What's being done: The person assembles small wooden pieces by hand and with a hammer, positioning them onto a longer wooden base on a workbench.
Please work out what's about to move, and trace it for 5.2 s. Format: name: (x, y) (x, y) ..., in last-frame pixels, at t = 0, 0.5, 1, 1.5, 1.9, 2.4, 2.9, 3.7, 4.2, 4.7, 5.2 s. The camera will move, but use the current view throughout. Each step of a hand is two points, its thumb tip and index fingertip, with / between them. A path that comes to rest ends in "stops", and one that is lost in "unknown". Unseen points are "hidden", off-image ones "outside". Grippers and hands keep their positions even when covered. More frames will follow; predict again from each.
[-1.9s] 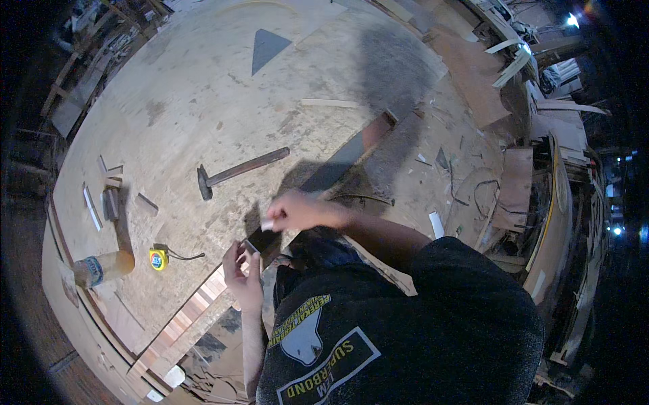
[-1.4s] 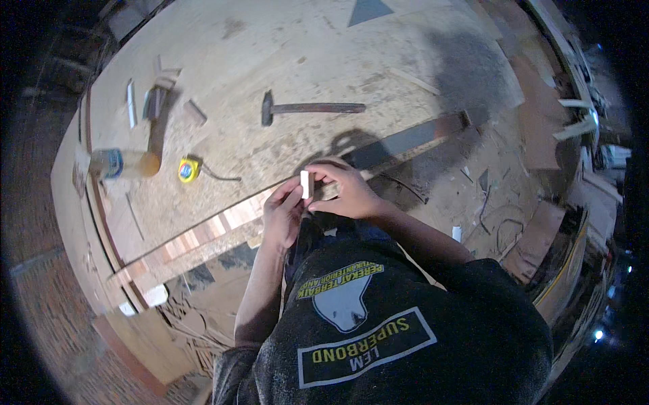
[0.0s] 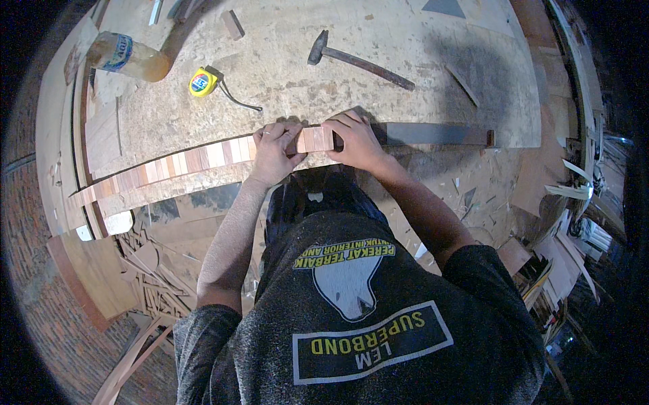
left hand: (302, 156)/(301, 125) (303, 155)/(301, 125) (303, 157)/(302, 126) (304, 156)/(302, 125) (304, 156)/(303, 125) (301, 156)/(304, 125) (301, 157)/(304, 124) (228, 175)/(195, 155) (245, 242)/(222, 243) (307, 274)/(307, 276) (222, 300)/(221, 299)
right hand: (331, 151)/(326, 125) (330, 152)/(323, 122) (330, 151)/(322, 123) (331, 150)/(320, 124) (330, 150)/(319, 125) (331, 152)/(319, 127) (330, 151)/(315, 125) (278, 125)/(284, 82) (263, 136)/(253, 99) (266, 122)/(260, 111) (148, 242)/(145, 241)

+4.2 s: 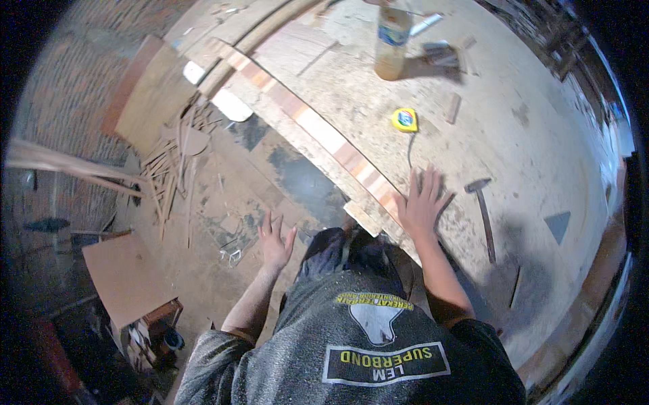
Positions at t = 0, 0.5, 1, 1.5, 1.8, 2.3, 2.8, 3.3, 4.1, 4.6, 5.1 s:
small tan wooden block with pale ends: hidden hidden (239, 10) (239, 10) (239, 10) (239, 10) (244, 11) (223, 7) (226, 26) (213, 34) (197, 37)
small brown wooden block: hidden hidden (220, 9) (220, 9) (220, 9) (220, 9) (220, 9) (220, 9) (230, 23) (215, 28) (200, 31)
small orange-brown wooden block: hidden hidden hidden (213, 8) (213, 8) (213, 8) (213, 8) (213, 8) (227, 15) hidden hidden
left hand: (294, 234)/(279, 216) (292, 295)/(290, 297) (212, 240)/(211, 238) (210, 218)/(209, 217) (192, 207)/(190, 206) (151, 110)/(150, 113) (171, 59)/(172, 58) (206, 27)/(206, 24) (224, 19)/(225, 17) (216, 13)/(217, 12) (179, 37)/(185, 34)
right hand: (395, 194)/(416, 167) (404, 188)/(409, 177) (241, 151)/(239, 147) (216, 59)/(224, 62) (170, 53)/(170, 53) (218, 25)/(221, 25) (250, 16)/(252, 9) (227, 12)/(229, 6) (227, 30)/(234, 30) (217, 35)/(222, 28) (199, 38)/(205, 32)

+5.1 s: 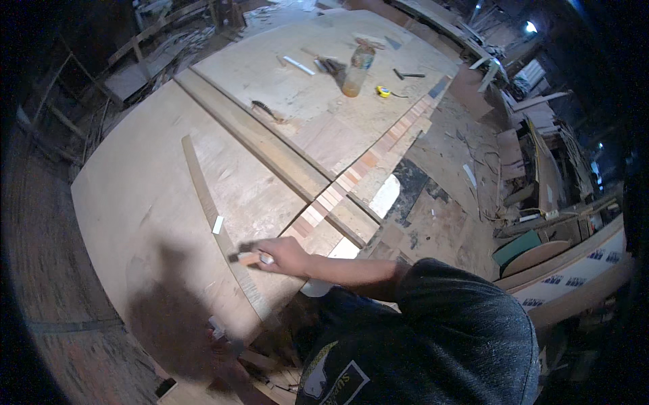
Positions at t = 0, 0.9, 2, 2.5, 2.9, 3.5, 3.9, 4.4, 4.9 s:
small tan wooden block with pale ends: (266, 258) (444, 233) (481, 166) (470, 98) (448, 84) (431, 76) (433, 76) stops
small brown wooden block: (248, 258) (434, 225) (476, 161) (464, 94) (442, 81) (426, 74) stops
small pale wooden block: hidden (397, 212) hidden hidden (426, 77) (419, 70) stops
small orange-brown wooden block: hidden (392, 219) (439, 82) (426, 84) (428, 78) (423, 71) (423, 74) (424, 76) (419, 72)
left hand: (215, 335)/(205, 329) (393, 226)/(388, 220) (435, 87)/(434, 86) (425, 87)/(422, 87) (427, 82)/(424, 80) (421, 75)/(418, 72) (422, 79)/(420, 76) (423, 82)/(420, 78) (420, 76)/(415, 76)
right hand: (257, 266)/(253, 250) (435, 236)/(438, 226) (477, 162)/(480, 161) (465, 99)/(466, 97) (443, 85)/(444, 83) (427, 78)/(427, 75) (429, 78)/(429, 75) stops

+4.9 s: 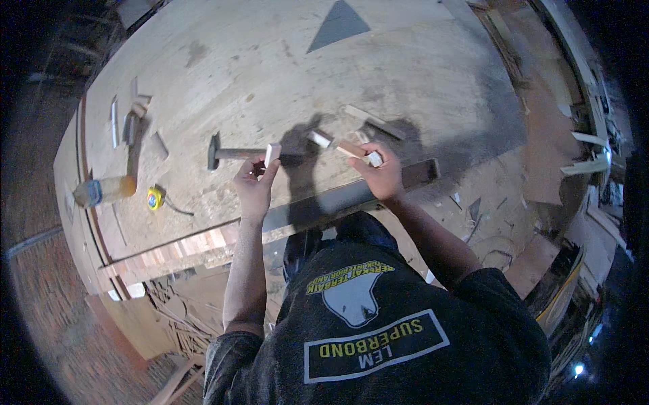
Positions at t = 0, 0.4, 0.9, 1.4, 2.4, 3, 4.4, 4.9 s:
small tan wooden block with pale ends: (374, 159) (351, 176) (332, 210) (315, 207) (262, 236) (266, 223) stops
small brown wooden block: (351, 150) (331, 168) (314, 198) (293, 201) (251, 226) (257, 221) stops
small orange-brown wooden block: (272, 154) (221, 184) (229, 171) (221, 187) stops
left hand: (276, 161)/(270, 155) (226, 190)/(220, 181) (227, 180)/(224, 171) (217, 194)/(204, 179) (244, 238)/(246, 226) (254, 238)/(242, 212) stops
right hand: (352, 161)/(362, 151) (328, 178)/(337, 170) (311, 207)/(319, 202) (295, 210)/(302, 201) (252, 243)/(242, 216) (261, 234)/(254, 213) stops

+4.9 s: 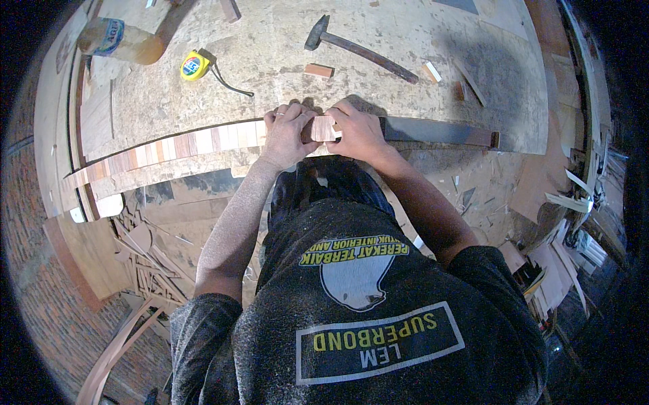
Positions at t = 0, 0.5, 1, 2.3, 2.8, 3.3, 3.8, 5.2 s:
small tan wooden block with pale ends: (338, 134) (338, 133) (335, 134) (356, 128) (350, 127) (340, 129) stops
left hand: (315, 146)/(315, 115) (316, 145)/(316, 115) (318, 149)/(318, 112) (324, 145)/(332, 109) (325, 144)/(333, 104) stops
right hand: (330, 145)/(330, 115) (330, 146)/(328, 115) (328, 146)/(326, 115) (352, 143)/(352, 114) (347, 148)/(348, 115) (342, 140)/(337, 116) (339, 142)/(333, 113) (341, 141)/(331, 107)

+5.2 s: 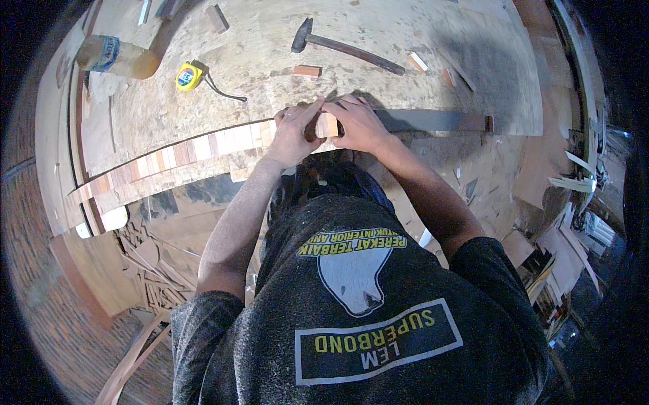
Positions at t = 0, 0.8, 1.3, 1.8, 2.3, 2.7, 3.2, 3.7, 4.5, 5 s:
small pale wooden block: (418, 62) (418, 62) (417, 61) (367, 96) (351, 130) (355, 119) (340, 125) stops
left hand: (319, 139)/(322, 97) (324, 129)/(310, 92) (322, 125)/(301, 90) (351, 109)/(344, 105) (339, 127)/(342, 117) (323, 143)/(320, 100) (327, 142)/(331, 103) (326, 145)/(333, 102) (327, 142)/(330, 111) (329, 143)/(331, 105)
right hand: (335, 138)/(322, 105) (330, 137)/(319, 101) (416, 66)/(421, 57) (367, 111)/(370, 99) (353, 152)/(345, 114) (354, 135)/(353, 107) (339, 139)/(335, 111) stops

